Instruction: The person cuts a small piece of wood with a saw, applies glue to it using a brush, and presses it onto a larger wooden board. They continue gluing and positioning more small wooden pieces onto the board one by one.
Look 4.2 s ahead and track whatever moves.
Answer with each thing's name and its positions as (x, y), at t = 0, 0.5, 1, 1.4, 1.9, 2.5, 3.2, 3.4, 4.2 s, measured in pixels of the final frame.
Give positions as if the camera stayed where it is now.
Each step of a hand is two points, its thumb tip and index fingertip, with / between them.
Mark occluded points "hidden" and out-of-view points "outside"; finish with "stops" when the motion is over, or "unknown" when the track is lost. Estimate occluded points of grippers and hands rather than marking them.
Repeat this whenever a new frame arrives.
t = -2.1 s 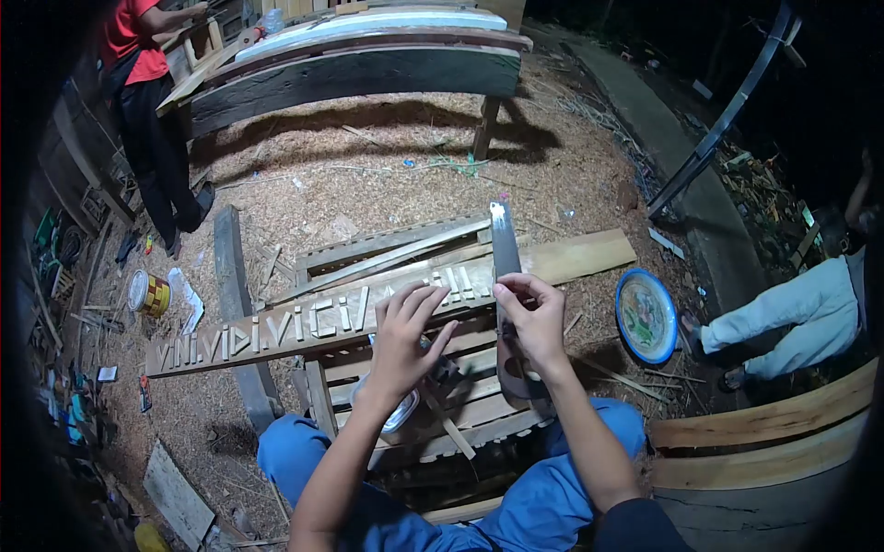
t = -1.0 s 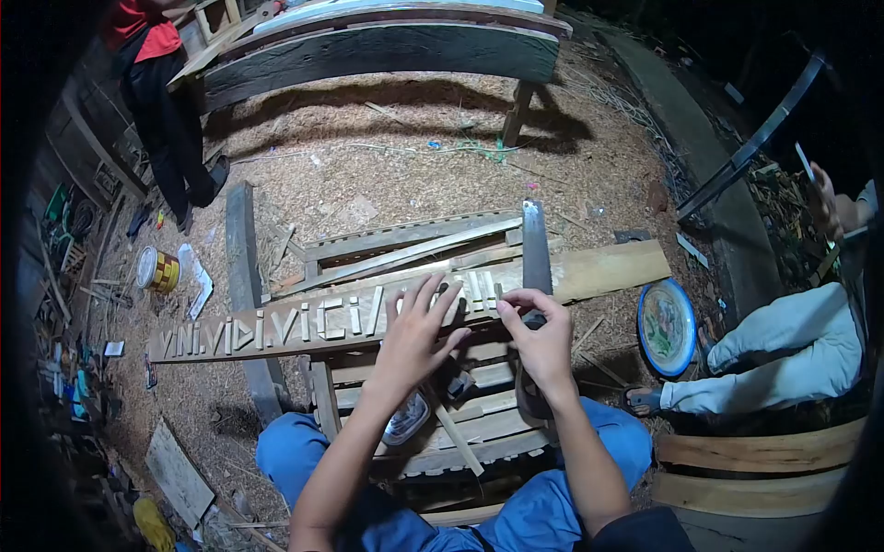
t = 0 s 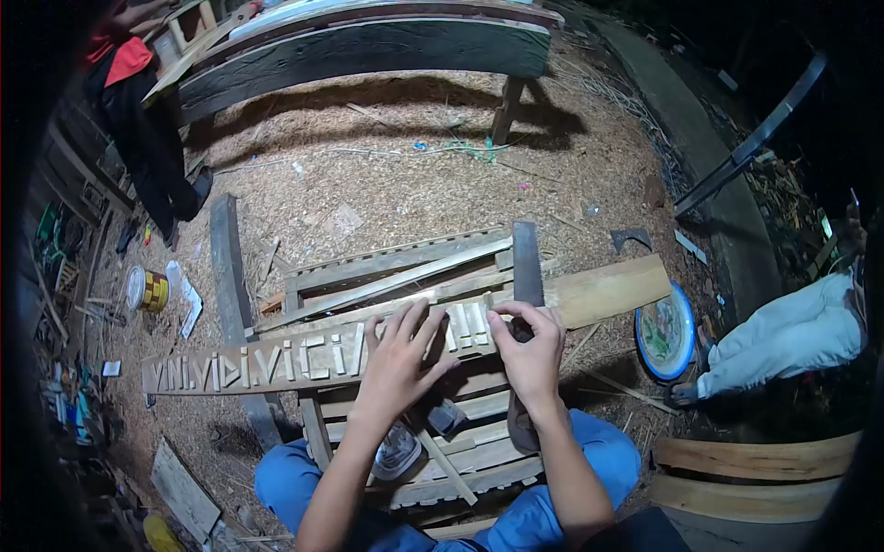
hand saw: (528, 334) (528, 334) (533, 344) (542, 359) stops
small wooden strip: (489, 304) (487, 298) (513, 300) (527, 316) (525, 322) (514, 315) stops
left hand: (454, 361)/(439, 304) (460, 365)/(444, 296) (456, 364)/(430, 305) (450, 373)/(427, 312) (458, 373)/(440, 317) (475, 367)/(461, 298) (473, 367)/(455, 301) stops
right hand: (494, 312)/(499, 307) (493, 306)/(498, 302) (515, 308)/(520, 304) (530, 326)/(534, 322) (527, 330)/(534, 325) (514, 325)/(519, 322) stops

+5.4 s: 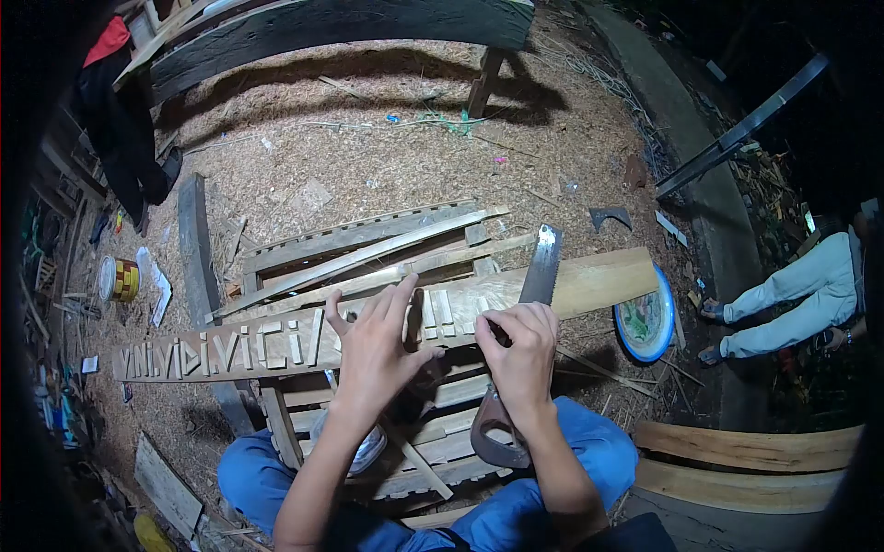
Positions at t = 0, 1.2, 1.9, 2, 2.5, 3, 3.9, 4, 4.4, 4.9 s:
small wooden strip: (483, 308) (484, 308) (484, 309) (484, 309) (484, 310) (483, 310) (483, 310) (484, 309) (485, 310) (491, 327)
right hand: (484, 318)/(491, 316) (481, 320)/(488, 321) (482, 324)/(487, 320) (483, 328)/(488, 322) (491, 324)/(487, 305) (489, 325)/(484, 304) (490, 323)/(487, 306) (490, 323)/(487, 306) (492, 322)/(489, 305) (499, 341)/(501, 328)

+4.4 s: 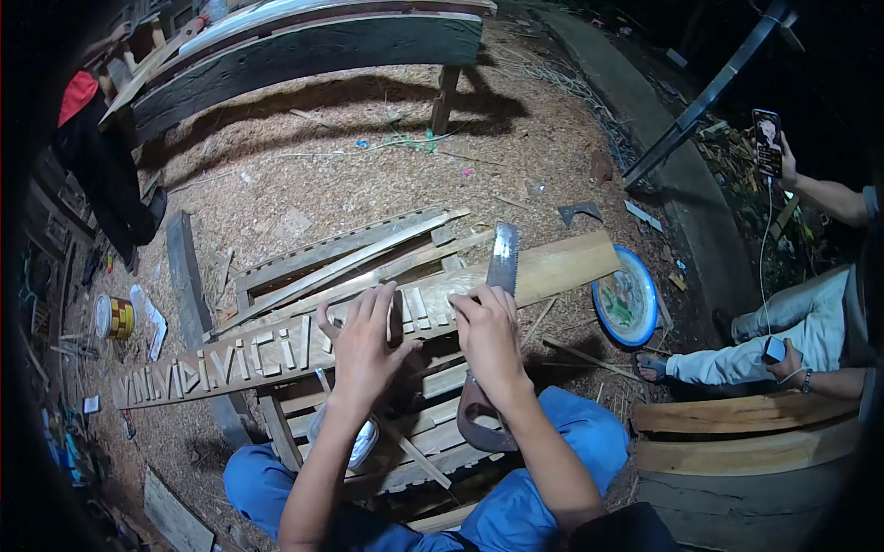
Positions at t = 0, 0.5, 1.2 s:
left hand: (419, 342)/(389, 282) (417, 350)/(402, 293) (401, 401)/(396, 358)
right hand: (460, 310)/(455, 294) (466, 322)/(467, 311) (460, 339)/(465, 302)

